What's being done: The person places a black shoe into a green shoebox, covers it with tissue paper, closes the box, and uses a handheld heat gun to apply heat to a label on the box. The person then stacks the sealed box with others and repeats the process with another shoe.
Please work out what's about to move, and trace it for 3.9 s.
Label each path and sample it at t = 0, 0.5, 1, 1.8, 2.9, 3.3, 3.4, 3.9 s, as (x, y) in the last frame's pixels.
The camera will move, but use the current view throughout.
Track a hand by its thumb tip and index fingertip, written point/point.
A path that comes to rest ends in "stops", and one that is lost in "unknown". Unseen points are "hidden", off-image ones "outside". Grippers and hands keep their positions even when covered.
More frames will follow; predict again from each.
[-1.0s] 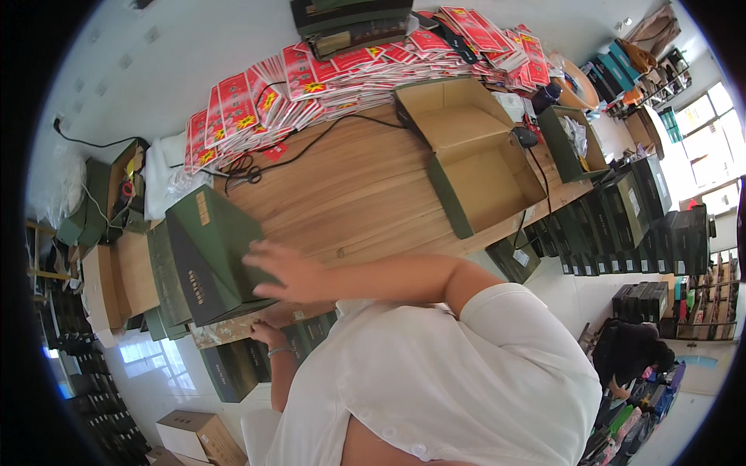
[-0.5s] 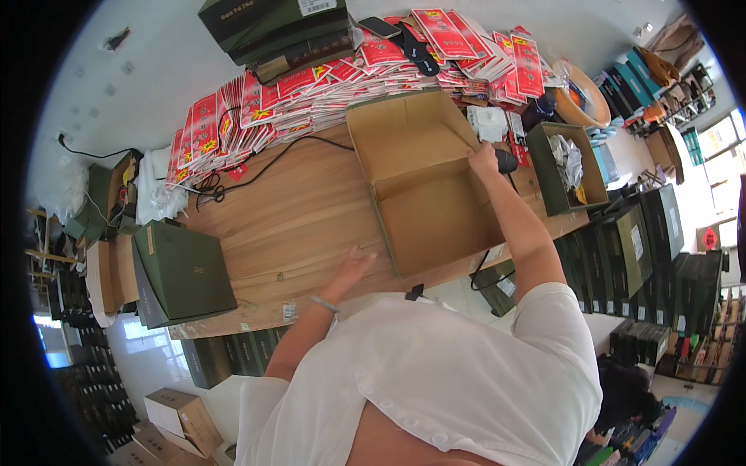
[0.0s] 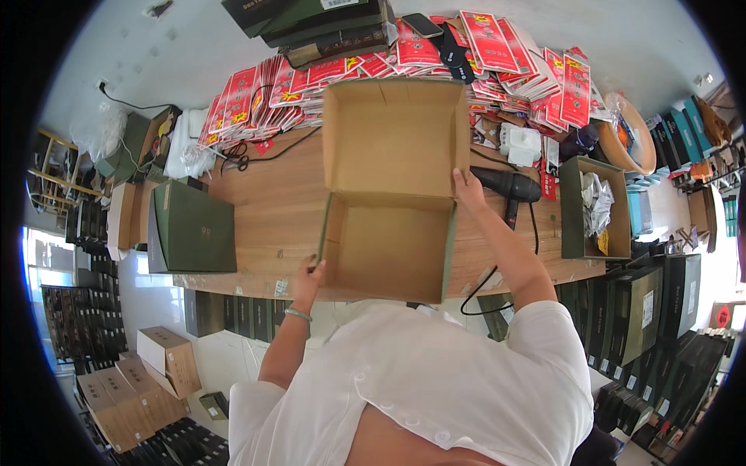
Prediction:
green shoebox with white labels: (390, 192) (365, 235) (347, 214) (247, 217) (233, 238) (210, 245) (209, 247) (209, 254)
black hair dryer (heat gun): (512, 188) (512, 188) (512, 188) (508, 184) (413, 199) (389, 203) (383, 197) (386, 203)
left hand: (323, 264)/(313, 254) (272, 243)/(291, 235) (304, 241)/(293, 234) (275, 229)/(245, 200) (314, 259)/(275, 195) (315, 259)/(266, 197) (316, 259)/(266, 197) (311, 251)/(262, 196)
right hand: (451, 173)/(454, 170) (459, 227)/(471, 224) (409, 235)/(421, 217) (502, 211)/(506, 212) (429, 261)/(441, 233) (406, 264)/(423, 229) (405, 265)/(421, 231) (411, 266)/(426, 234)

